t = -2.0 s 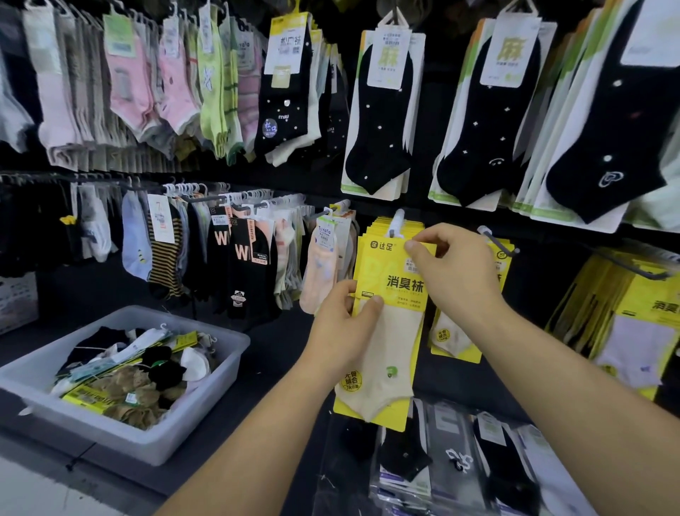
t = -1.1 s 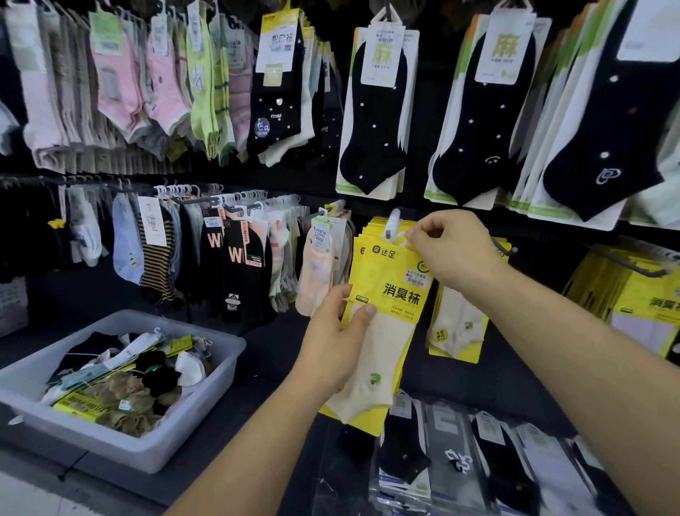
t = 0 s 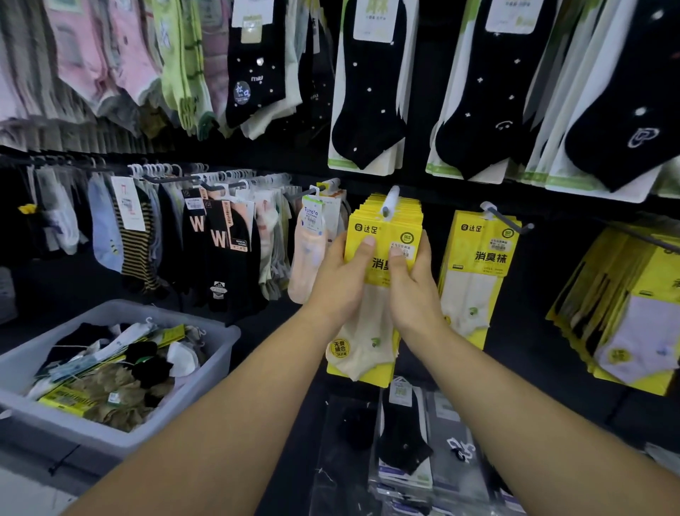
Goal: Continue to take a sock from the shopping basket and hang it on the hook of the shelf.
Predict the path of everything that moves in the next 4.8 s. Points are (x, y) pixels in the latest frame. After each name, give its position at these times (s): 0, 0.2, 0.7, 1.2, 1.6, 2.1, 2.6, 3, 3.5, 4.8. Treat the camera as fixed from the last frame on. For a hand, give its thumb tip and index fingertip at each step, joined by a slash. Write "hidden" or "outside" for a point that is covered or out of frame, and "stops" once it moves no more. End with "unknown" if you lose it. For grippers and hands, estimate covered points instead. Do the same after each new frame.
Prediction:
left hand: (369, 238)/(377, 232) (370, 241)/(378, 231) (370, 243)/(375, 239) (306, 420)/(300, 406) outside outside outside outside outside outside
right hand: (395, 244)/(415, 219) (396, 245)/(415, 219) (387, 251)/(421, 228) (390, 452)/(392, 446) outside outside outside outside outside outside

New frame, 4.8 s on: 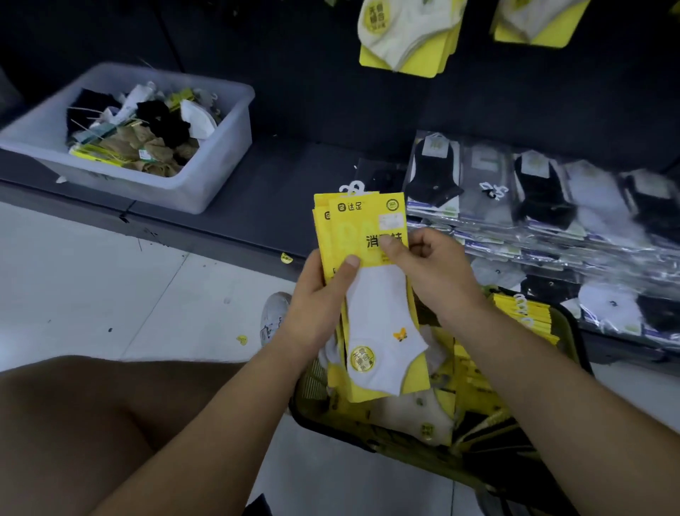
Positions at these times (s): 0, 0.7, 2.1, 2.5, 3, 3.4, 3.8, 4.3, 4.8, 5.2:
white butterfly socks on yellow card: (377, 298) outside outside hidden hidden hidden hidden hidden hidden hidden
black socks on yellow card: hidden (474, 38) (536, 14) (558, 12) outside outside outside (573, 59) (560, 51) (579, 47)
pale pink socks on yellow card: hidden hidden hidden hidden (519, 16) (520, 20) (514, 38) outside outside outside
left hand: (349, 259)/(349, 251) outside outside outside outside outside outside outside outside outside
right hand: (380, 235)/(389, 251) outside outside outside outside outside outside outside outside outside

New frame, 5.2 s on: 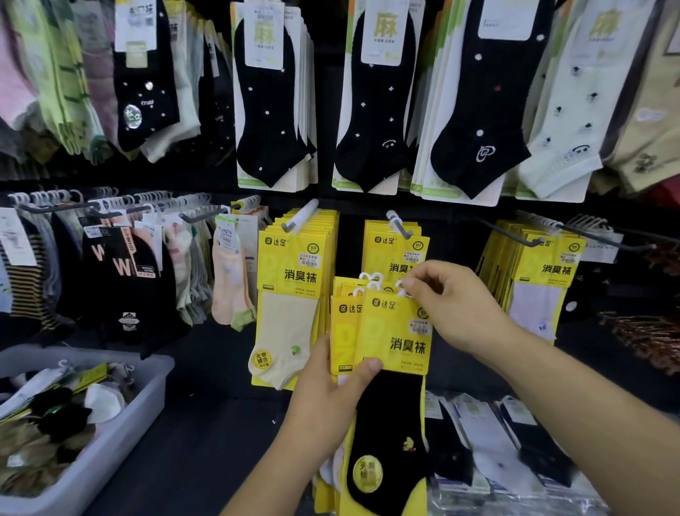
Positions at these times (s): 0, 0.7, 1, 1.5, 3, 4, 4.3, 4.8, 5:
black socks on yellow card: (391, 404) (397, 308) (392, 294) (402, 265) hidden hidden hidden hidden hidden
pale pink socks on yellow card: (342, 356) (334, 389) (347, 388) (389, 395) (403, 267) hidden hidden hidden hidden
light blue socks on yellow card: hidden hidden hidden (329, 417) (348, 382) (427, 341) (402, 317) (405, 263) (405, 263)
white butterfly socks on yellow card: hidden hidden hidden hidden hidden (344, 383) (340, 382) (357, 387) (373, 388)
left hand: (373, 357)/(357, 331) (330, 340)/(324, 332) (332, 339)/(329, 327) (360, 334)/(348, 326) (355, 332)/(350, 324) (329, 334)/(340, 329) (325, 330)/(335, 326) (346, 337)/(351, 322) (356, 342)/(356, 324)
right hand: (403, 277)/(400, 290) (409, 218)/(401, 232) (418, 231)/(416, 219) (383, 304)/(396, 304) (379, 291)/(389, 307) (427, 253)/(436, 261) (419, 253)/(429, 262) (377, 294)/(388, 303) (392, 297)/(394, 303)

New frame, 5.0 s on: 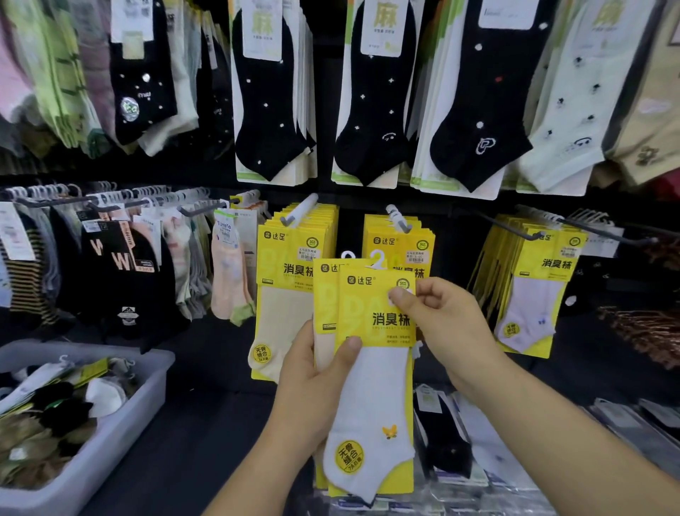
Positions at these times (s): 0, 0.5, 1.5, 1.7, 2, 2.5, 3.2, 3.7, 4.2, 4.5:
white butterfly socks on yellow card: (372, 381) (377, 396) (383, 362) (403, 331) (405, 314) (405, 253) hidden hidden hidden hidden
cream socks on yellow card: (324, 335) (339, 338) (332, 332) (330, 366) (326, 367) (363, 377) (385, 319) (391, 307) (386, 286) (385, 283)
left hand: (355, 335)/(355, 317) (367, 347)/(363, 333) (338, 329)/(347, 328) (319, 325)/(334, 327) (312, 325)/(325, 330) (361, 329)/(371, 324) (372, 301)/(374, 308) (391, 254)/(361, 243) (383, 234)/(383, 230) (382, 240)/(379, 238)
right hand: (391, 291)/(394, 296) (401, 266)/(402, 271) (420, 280)/(416, 279) (436, 260)/(432, 256) (419, 250)/(418, 247) (408, 268)/(405, 279) (411, 217)/(400, 224) (407, 273)/(418, 232) (396, 259)/(408, 228) (395, 264)/(402, 231)

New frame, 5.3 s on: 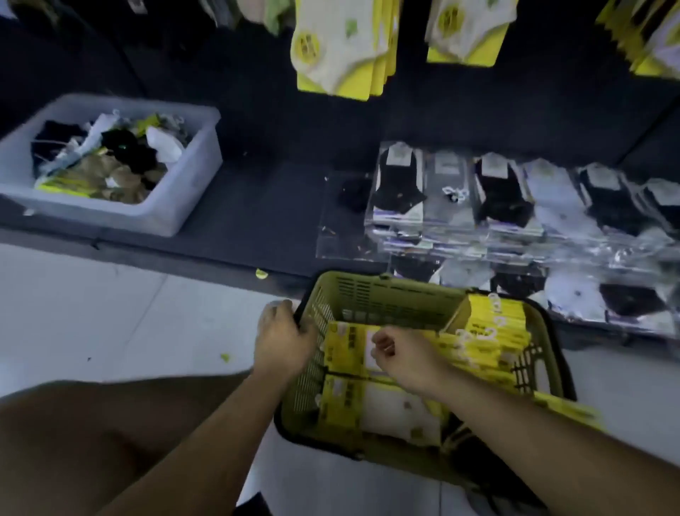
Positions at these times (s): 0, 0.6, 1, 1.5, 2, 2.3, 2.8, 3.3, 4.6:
pale pink socks on yellow card: (367, 351) (373, 361) (373, 366) (321, 329) (294, 338) (287, 337) (280, 345) hidden hidden
cream socks on yellow card: (382, 410) (382, 410) (382, 410) (382, 410) (375, 415) (372, 374) (320, 343) (344, 355) (437, 396)
left hand: (310, 319)/(297, 314) (308, 350)/(294, 333) (309, 353)/(293, 333) (306, 324)/(306, 318) (280, 331)/(284, 325) (271, 326)/(275, 322) (276, 316)/(284, 320) (338, 326)/(332, 311) (427, 354)/(424, 336)
right hand: (371, 349)/(371, 346) (363, 349)/(368, 327) (362, 355)/(362, 338) (339, 307)/(335, 307) (364, 398)/(367, 385) (375, 352)/(377, 354) (333, 320)/(335, 326) (382, 303)/(390, 313) (588, 404)/(594, 391)

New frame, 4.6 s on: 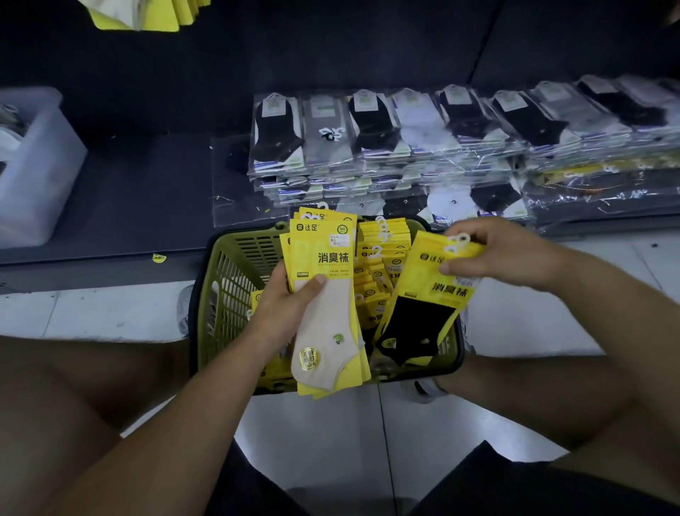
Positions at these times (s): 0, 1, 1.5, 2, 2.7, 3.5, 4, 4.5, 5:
cream socks on yellow card: (326, 306) (289, 241) (201, 127) outside outside outside outside outside outside
black socks on yellow card: (427, 298) (350, 249) (298, 86) outside outside outside outside outside hidden
left hand: (319, 276)/(315, 262) (320, 205)/(312, 185) outside outside outside outside outside outside outside
right hand: (437, 270)/(442, 260) (337, 138)/(365, 131) outside outside outside outside outside outside outside

